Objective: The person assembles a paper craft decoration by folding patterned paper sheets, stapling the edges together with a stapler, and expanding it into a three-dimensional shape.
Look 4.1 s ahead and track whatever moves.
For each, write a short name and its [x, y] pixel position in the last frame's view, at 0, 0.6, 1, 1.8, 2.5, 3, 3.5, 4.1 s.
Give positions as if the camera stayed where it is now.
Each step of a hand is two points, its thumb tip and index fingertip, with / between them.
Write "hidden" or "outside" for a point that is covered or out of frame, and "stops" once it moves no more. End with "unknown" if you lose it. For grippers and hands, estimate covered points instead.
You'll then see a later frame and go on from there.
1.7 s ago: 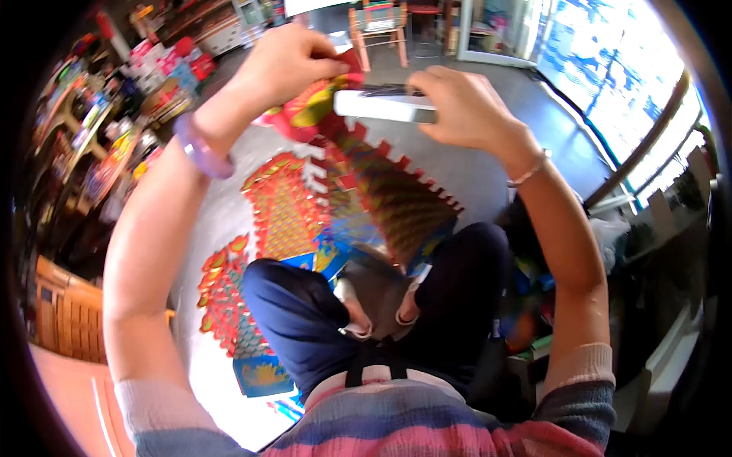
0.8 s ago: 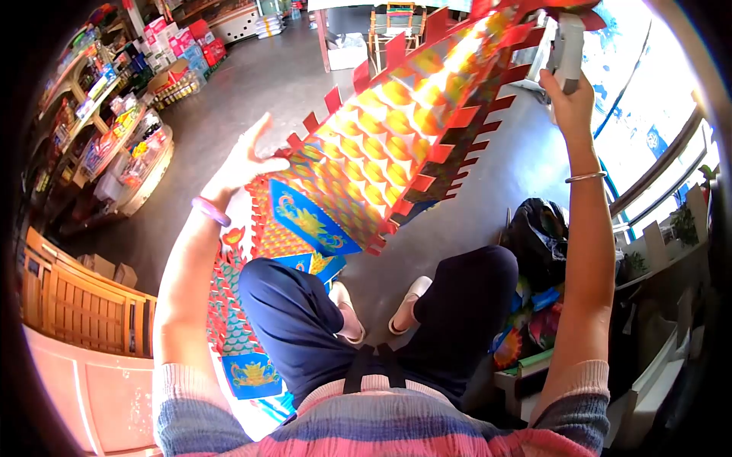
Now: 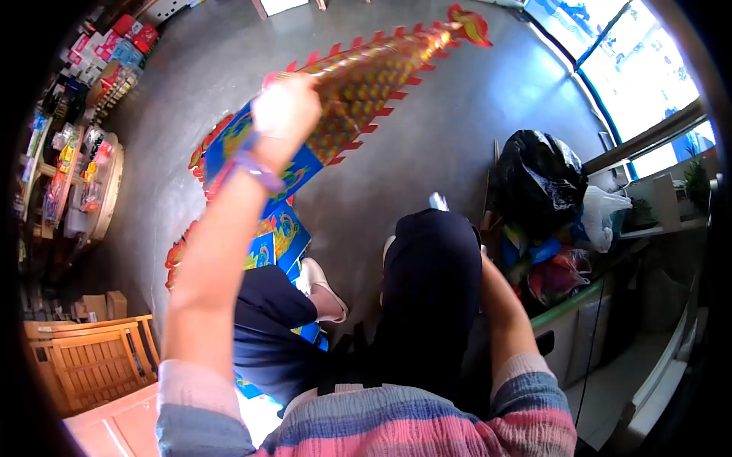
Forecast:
red, gold and blue paper cone decoration: [326, 109] [363, 169] [363, 142] [363, 139] [373, 145] [379, 143] [379, 148] [389, 147]
white stapler: [438, 203] [419, 224] [409, 236] stops
left hand: [310, 92]/[309, 90] [302, 182]/[296, 177] [321, 178]/[326, 170] [383, 191]/[381, 182] [368, 191]/[363, 187] [362, 176]/[369, 179] [372, 187]/[371, 186] [372, 190]/[368, 187]
right hand: [442, 225]/[455, 223] [406, 205]/[404, 211] [400, 151]/[399, 157] [385, 173]/[385, 179] [391, 171]/[390, 177] [401, 167]/[400, 172] [396, 172]/[395, 180] [387, 183]/[386, 187]

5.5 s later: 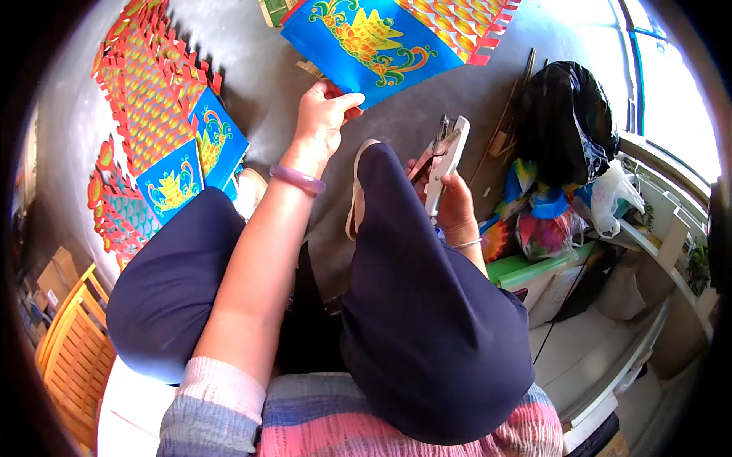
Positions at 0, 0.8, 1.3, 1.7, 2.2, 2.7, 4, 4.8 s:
red, gold and blue paper cone decoration: [400, 29] [396, 30] [399, 32] [398, 32] [390, 24] outside outside [416, 22]
white stapler: [444, 160] [394, 124] [390, 124] [389, 124] [391, 147] [416, 145] hidden [410, 165]
left hand: [362, 94]/[352, 87] [358, 92]/[351, 85] [359, 92]/[351, 85] [358, 92]/[352, 84] [304, 39]/[301, 40] [389, 5]/outside [340, 57]/[329, 41] [373, 96]/[363, 101]
right hand: [442, 173]/[421, 159] [400, 164]/[406, 156] [398, 164]/[405, 157] [392, 163]/[404, 157] [399, 184]/[405, 172] [411, 170]/[432, 155] [426, 72]/[430, 78] [435, 79]/[431, 84]

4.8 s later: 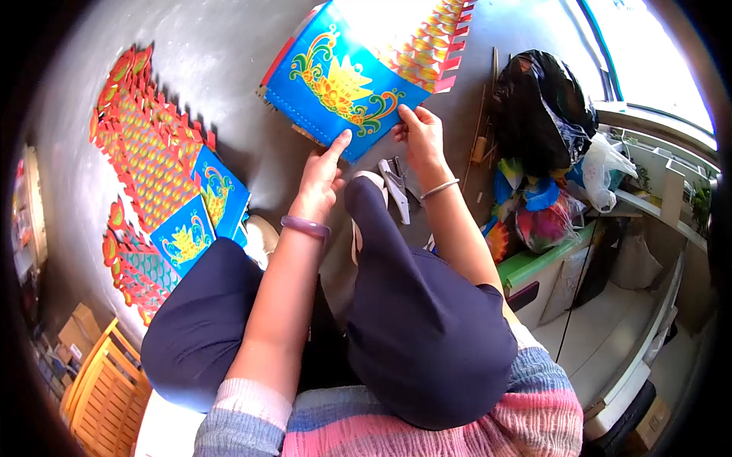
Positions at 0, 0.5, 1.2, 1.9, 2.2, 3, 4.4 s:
red, gold and blue paper cone decoration: [372, 57] [366, 60] [367, 65] [370, 69] [363, 70] [365, 65] [394, 35]
white stapler: [396, 189] [396, 189] [392, 179] [376, 171] [365, 164] [363, 161] [410, 190]
left hand: [348, 134]/[342, 139] [342, 127]/[332, 122] [344, 131]/[335, 123] [341, 131]/[334, 125] [340, 130]/[333, 125] [337, 133]/[332, 124] [348, 125]/[343, 118]
right hand: [399, 106]/[397, 111] [399, 96]/[398, 103] [394, 204]/[410, 175] [385, 206]/[386, 188] [379, 200]/[380, 184] [376, 197]/[378, 184] [404, 201]/[422, 190]

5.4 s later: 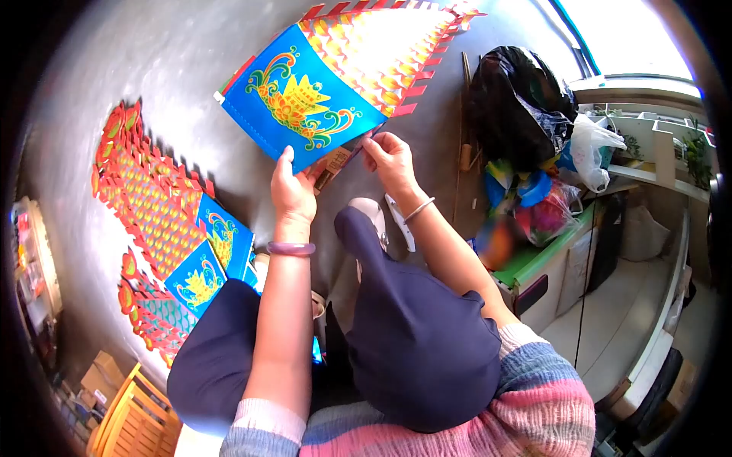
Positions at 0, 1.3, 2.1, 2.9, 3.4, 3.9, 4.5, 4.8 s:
red, gold and blue paper cone decoration: [337, 80] [330, 101] [336, 108] stops
white stapler: [399, 222] [399, 222] [399, 222] [398, 202] [344, 201] [333, 199] stops
left hand: [287, 147]/[298, 138] [315, 167]/[309, 166] [320, 169]/[312, 164] stops
right hand: [364, 139]/[365, 145] [360, 138]/[359, 146] [346, 154]/[346, 163] [399, 216]/[407, 201] [358, 224]/[358, 215] [347, 221]/[352, 215] stops

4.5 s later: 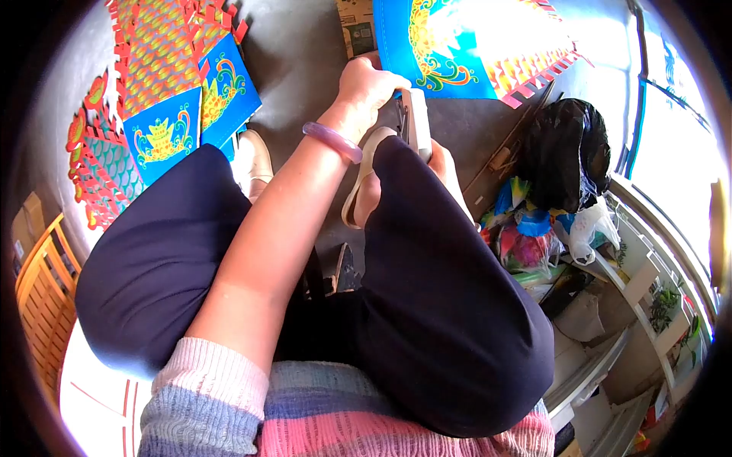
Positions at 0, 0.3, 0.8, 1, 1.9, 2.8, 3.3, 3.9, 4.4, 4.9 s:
red, gold and blue paper cone decoration: [475, 43] [475, 44] [467, 33] [489, 28] [468, 19] [460, 28] [457, 30] [460, 32] stops
white stapler: [415, 122] [412, 122] [407, 135] [423, 141] [432, 165] [432, 165] [432, 165] [432, 165] [435, 152] [418, 129]
left hand: [408, 82]/[405, 69] [407, 79]/[405, 69] outside outside [414, 85]/[413, 74] [400, 73]/[396, 68] [399, 79]/[388, 78] stops
right hand: [402, 150]/[404, 148] [399, 150]/[403, 149] [401, 172]/[409, 151] [412, 167]/[429, 146] [456, 77]/[450, 81] [461, 76]/[451, 80] [440, 77]/[433, 82] [431, 132]/[441, 121] [418, 173]/[424, 160] [407, 166]/[407, 147]

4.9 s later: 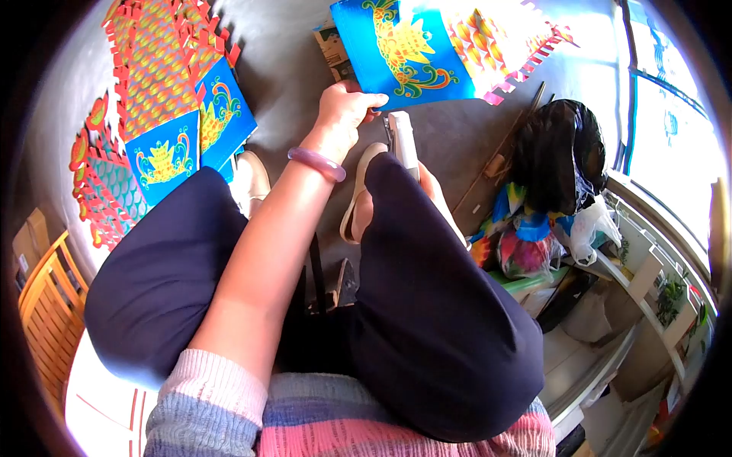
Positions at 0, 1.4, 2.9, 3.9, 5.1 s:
red, gold and blue paper cone decoration: [440, 48] [442, 51] [367, 66] [260, 321] [248, 201]
white stapler: [401, 144] [384, 133] hidden hidden hidden
left hand: [385, 98]/[376, 95] [385, 95]/[379, 89] [360, 107]/[365, 69] [283, 200]/[285, 143] [238, 217]/[238, 173]
right hand: [397, 180]/[397, 161] [381, 164]/[387, 161] [562, 63]/[537, 76] unknown

